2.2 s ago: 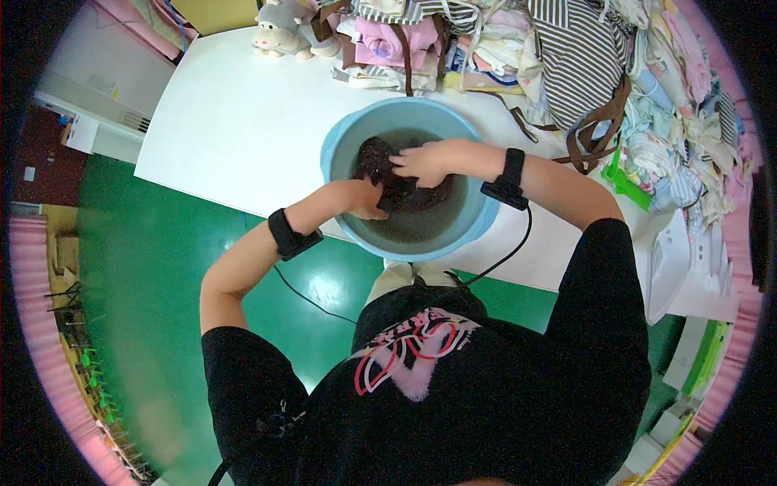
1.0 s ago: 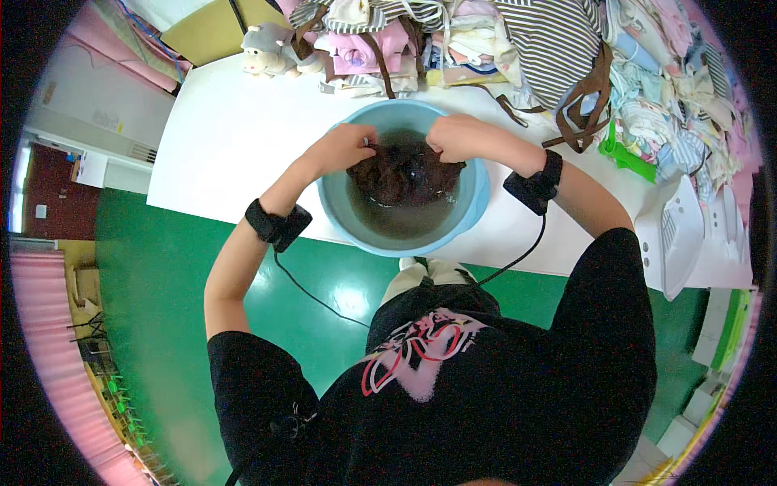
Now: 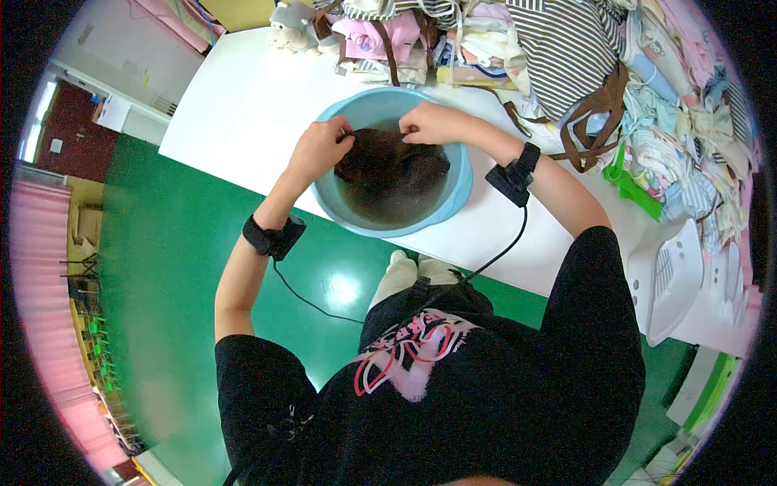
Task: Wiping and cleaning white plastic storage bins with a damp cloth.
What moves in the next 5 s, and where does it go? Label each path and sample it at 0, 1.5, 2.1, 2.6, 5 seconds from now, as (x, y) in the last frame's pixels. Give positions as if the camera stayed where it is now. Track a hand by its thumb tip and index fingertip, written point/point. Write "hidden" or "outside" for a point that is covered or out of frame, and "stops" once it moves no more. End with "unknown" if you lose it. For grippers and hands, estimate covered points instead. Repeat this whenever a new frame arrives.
dark brown cloth: (388, 160) (383, 132) (381, 118) (379, 124) (380, 175)
left hand: (352, 138)/(349, 131) (332, 77)/(331, 75) (360, 113)/(349, 89) (344, 107)/(353, 106) (358, 148)/(372, 150)
right hand: (405, 143)/(407, 136) (359, 105)/(360, 73) (345, 67)/(350, 56) (370, 70)/(389, 58) (390, 150)/(387, 140)

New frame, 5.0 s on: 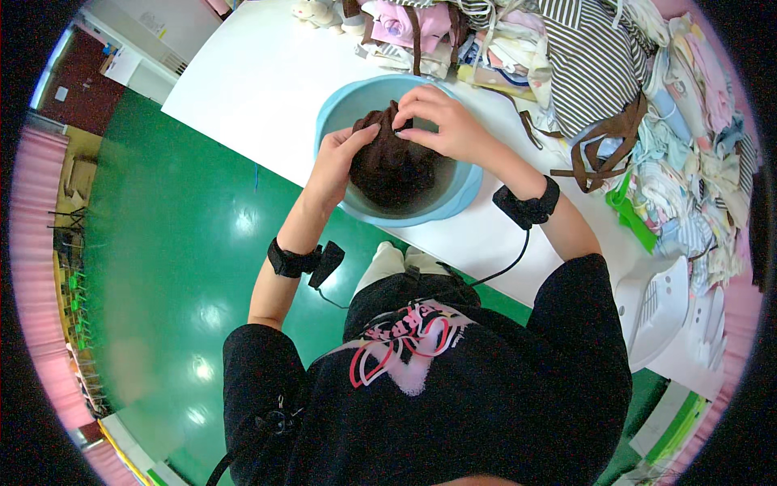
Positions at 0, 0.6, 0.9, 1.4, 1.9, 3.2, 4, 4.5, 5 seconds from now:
right hand: (406, 137)/(405, 126) (423, 142)/(419, 130) (447, 128)/(440, 126) (485, 126)/(477, 127) (491, 127)/(482, 125) (501, 139)/(491, 137) (486, 148)/(478, 133) (492, 165)/(484, 149) (494, 165)/(490, 157)

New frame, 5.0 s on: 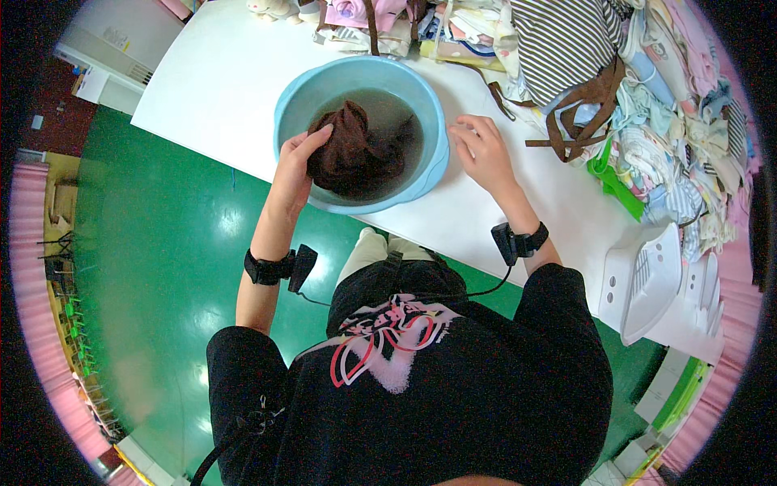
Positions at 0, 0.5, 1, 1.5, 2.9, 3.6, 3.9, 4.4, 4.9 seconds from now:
dark brown cloth: (353, 152) (350, 122) (338, 96) (361, 109) (326, 56) (324, 39) (344, 37) (342, 13) (353, 97)
left hand: (326, 129)/(339, 132) (314, 74)/(337, 73) (294, 46)/(314, 53) (333, 87)/(338, 65) (300, 3)/(312, 15) outside (288, 76)/(311, 71) (335, 86)/(370, 87) (309, 83)/(355, 84)
right hand: (461, 139)/(456, 131) (389, 113)/(390, 85) (377, 60)/(379, 58) (377, 50)/(376, 53) (389, 17)/(386, 11) (327, 2)/outside (351, 3)/outside outside (368, 63)/(374, 32)

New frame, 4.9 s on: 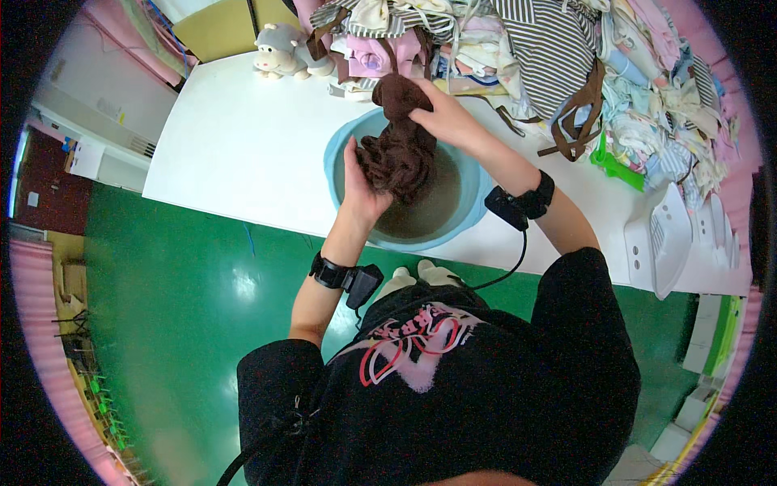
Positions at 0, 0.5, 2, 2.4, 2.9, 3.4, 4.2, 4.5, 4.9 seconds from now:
dark brown cloth: (398, 146) (397, 163) (394, 152) (373, 147) (403, 142) (397, 159) (403, 163) (405, 167) (408, 161)
left hand: (355, 139)/(395, 133) (383, 143)/(411, 138) (383, 135)/(403, 135) (347, 132)/(375, 121) (382, 132)/(367, 132) (380, 134)/(383, 144) (400, 139)/(392, 143) (390, 148)/(392, 149) (395, 143)/(392, 142)
right hand: (409, 114)/(405, 83) (382, 165)/(399, 149) (388, 138)/(396, 137) (379, 124)/(406, 106) (438, 110)/(407, 114) (391, 129)/(392, 138) (406, 132)/(401, 136) (409, 142)/(399, 148) (413, 128)/(409, 138)

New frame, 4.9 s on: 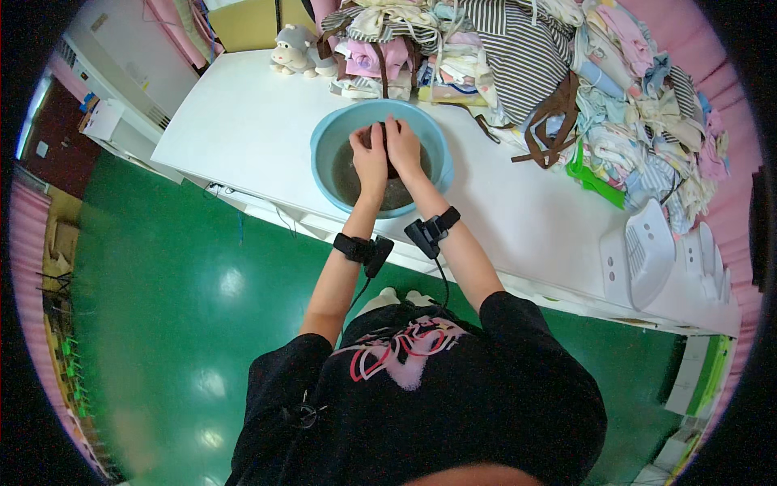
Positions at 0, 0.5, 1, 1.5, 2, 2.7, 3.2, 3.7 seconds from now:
dark brown cloth: (384, 146) (385, 158) (374, 139) (379, 142) (383, 141) (383, 165) stops
left hand: (372, 126)/(372, 129) (378, 133)/(379, 135) (342, 130)/(359, 121) (364, 120)/(375, 120) (355, 121)/(366, 124) (375, 132)/(381, 138) (369, 124)/(384, 132) (371, 132)/(377, 141)

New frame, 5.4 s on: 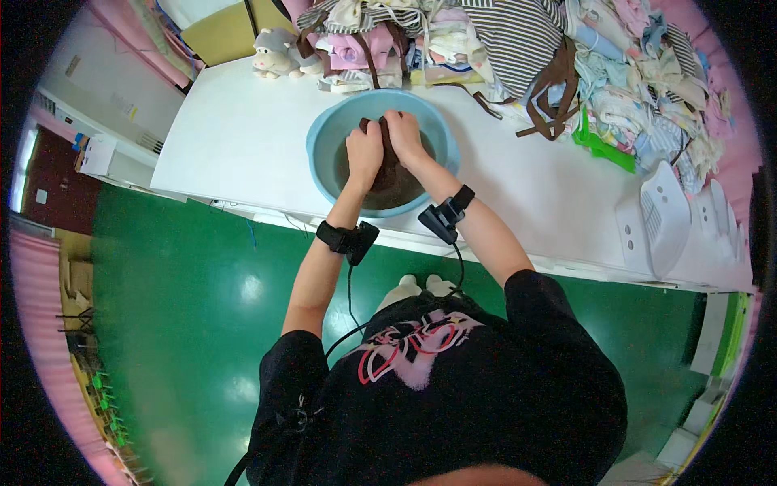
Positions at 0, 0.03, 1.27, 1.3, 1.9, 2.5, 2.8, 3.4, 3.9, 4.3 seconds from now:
dark brown cloth: (384, 151) (385, 152) (364, 127) (363, 127) (363, 127) (357, 124) (365, 125) (366, 133) (379, 140) (376, 144)
left hand: (374, 119)/(376, 134) (373, 120)/(376, 134) (347, 125)/(367, 112) (346, 125)/(367, 112) (352, 113)/(366, 108) (327, 112)/(348, 99) (341, 120)/(360, 106) (349, 121)/(364, 114) (365, 108)/(371, 117) (361, 112)/(374, 120)
right hand: (388, 107)/(383, 119) (388, 108)/(384, 119) (376, 110)/(377, 120) (376, 110)/(378, 120) (356, 114)/(373, 114) (387, 101)/(385, 98) (380, 98)/(384, 104) (380, 105)/(378, 113) (378, 101)/(377, 114) (371, 106)/(374, 116)

